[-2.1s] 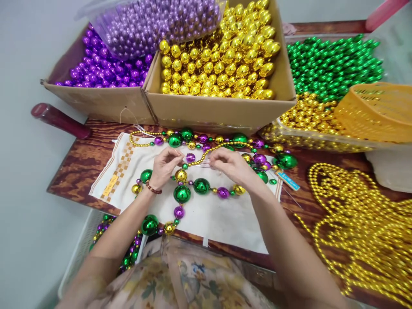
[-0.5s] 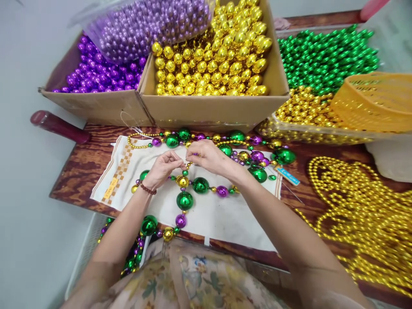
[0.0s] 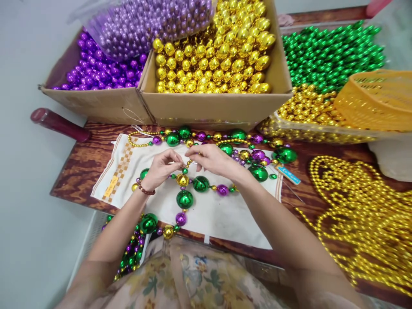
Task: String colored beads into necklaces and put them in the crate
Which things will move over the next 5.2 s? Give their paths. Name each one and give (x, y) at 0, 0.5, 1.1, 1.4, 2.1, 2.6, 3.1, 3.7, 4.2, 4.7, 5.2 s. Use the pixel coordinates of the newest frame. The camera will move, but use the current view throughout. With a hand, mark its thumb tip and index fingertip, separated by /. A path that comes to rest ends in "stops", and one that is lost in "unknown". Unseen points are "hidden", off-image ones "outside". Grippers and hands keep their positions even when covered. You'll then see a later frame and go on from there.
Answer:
pink thread snips: (201, 163) (201, 163) (201, 163) (201, 163) (201, 163) (201, 166) (191, 166) (172, 166) (175, 167) (322, 195) (297, 199)
left hand: (185, 164)/(177, 164) (182, 160)/(180, 162) (177, 156)/(172, 158) (182, 158)/(175, 159) (181, 154)/(174, 155) (179, 152)/(172, 154) (180, 152)/(173, 154) (181, 153)/(175, 154) (183, 153)/(175, 155) (183, 155)/(176, 154) (229, 214)/(222, 214)
right hand: (189, 159)/(185, 164) (183, 159)/(181, 163) (217, 159)/(219, 160) (206, 157)/(210, 158) (207, 157)/(208, 160) (213, 164)/(211, 165) (200, 160)/(196, 159) (189, 163)/(194, 168) (189, 163)/(195, 168) (292, 184)/(281, 180) (286, 188)/(284, 185)

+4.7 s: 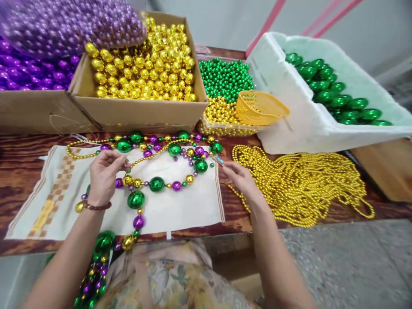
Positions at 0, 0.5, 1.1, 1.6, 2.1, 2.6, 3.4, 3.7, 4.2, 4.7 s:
green, purple and gold bead necklace: (135, 183) (136, 184) (136, 184) (149, 186) (135, 184) (130, 177) (131, 170) stops
blue and yellow lighter: (218, 159) (218, 159) (231, 157) (216, 163) (136, 155) (136, 140) (139, 131) (140, 130) (133, 134) (129, 132)
pink thread snips: (222, 168) (215, 176) (218, 174) stops
left hand: (128, 157)/(122, 158) (176, 201)/(171, 204) (213, 240)/(210, 239) (157, 182)/(156, 174) (128, 174)/(125, 172) (120, 147)/(123, 142) (115, 136)/(120, 137) (113, 134)/(117, 136) stops
right hand: (218, 167)/(213, 165) (218, 171)/(218, 169) (230, 160)/(228, 156) (214, 168)/(211, 165) (141, 157)/(139, 160) (135, 145)/(140, 148) (131, 135)/(138, 138) (137, 135)/(134, 133) (132, 132)/(132, 137) (125, 126)/(136, 139)

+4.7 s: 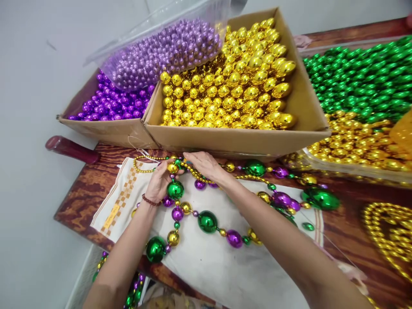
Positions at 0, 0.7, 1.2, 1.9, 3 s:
green, purple and gold bead necklace: (182, 203) (181, 204) (181, 205) (181, 206) (193, 225)
blue and yellow lighter: (187, 160) hidden hidden (208, 167) (327, 228)
left hand: (169, 161)/(174, 161) (169, 160)/(173, 161) (169, 161)/(173, 161) (169, 162)/(172, 162) (174, 182)/(178, 175)
right hand: (184, 153)/(192, 166) (183, 154)/(190, 166) (182, 155)/(187, 165) (208, 170)/(207, 166) (324, 228)/(328, 228)

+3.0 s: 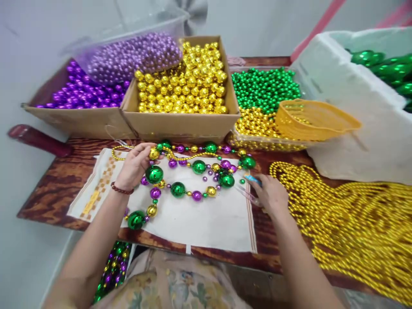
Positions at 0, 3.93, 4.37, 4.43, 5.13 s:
green, purple and gold bead necklace: (166, 182) (124, 186) (81, 224) (69, 237) (56, 308)
left hand: (150, 148)/(153, 146) (13, 238)/(19, 235) unknown
right hand: (250, 179)/(253, 180) (212, 123)/(209, 123) (148, 148)/(146, 154) (134, 156)/(135, 161) (65, 261)/(66, 259)

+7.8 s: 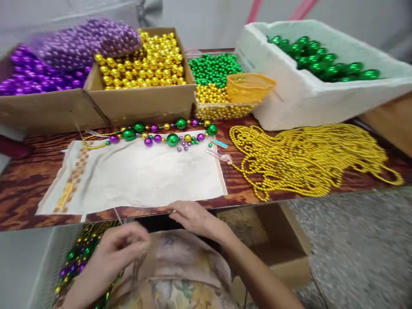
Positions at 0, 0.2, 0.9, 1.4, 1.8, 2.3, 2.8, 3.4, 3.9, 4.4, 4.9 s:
thin needle with white thread: (120, 219) (211, 209) (193, 168) (193, 164) (193, 163) (200, 167) (201, 170) (196, 164) (196, 162) (194, 161) (202, 161)
strand of small gold beads: (241, 173) (241, 173) (241, 173) (237, 173) (196, 183) (201, 182) (200, 183) (196, 180) stops
left hand: (149, 241)/(146, 249) (208, 211)/(201, 217) (194, 166)/(191, 169) (193, 160)/(192, 165) (194, 162)/(194, 166) (200, 164)/(199, 168) (201, 170)/(201, 171) (200, 166)/(199, 166) (195, 164)/(196, 168) stops
right hand: (173, 213)/(166, 212) (206, 199)/(199, 198) (219, 160)/(216, 160) (221, 166)/(220, 170) (192, 169)/(192, 174) (208, 166)/(206, 165) (206, 174)/(202, 177) (201, 169)/(193, 161) (201, 165)/(194, 167) (197, 160)/(196, 163) (209, 152)/(208, 158)

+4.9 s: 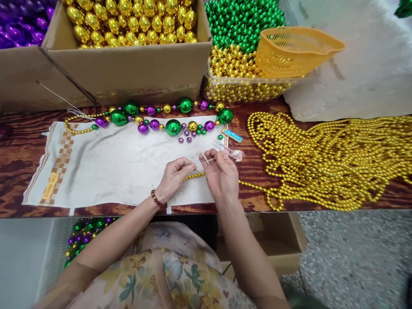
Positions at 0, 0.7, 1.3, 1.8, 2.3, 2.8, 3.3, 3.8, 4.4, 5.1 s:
thin needle with white thread: (205, 160) (172, 155) (161, 178) (115, 184) hidden hidden hidden (86, 168) (77, 163) hidden
strand of small gold beads: (195, 176) (213, 173) (171, 181) (174, 190) (124, 209) (128, 210) (124, 210) (123, 212) (126, 183) (201, 165)
left hand: (198, 164)/(195, 170) (171, 152)/(172, 150) (161, 180)/(159, 185) (117, 191)/(109, 197) unknown
right hand: (216, 151)/(213, 158) (174, 168)/(170, 171) (165, 182)/(167, 180) (224, 190)/(220, 189) (167, 222)/(159, 221) (164, 208)/(166, 205) (170, 208)/(168, 209) (169, 210)/(168, 211) (171, 187)/(170, 186) (197, 165)/(192, 165)

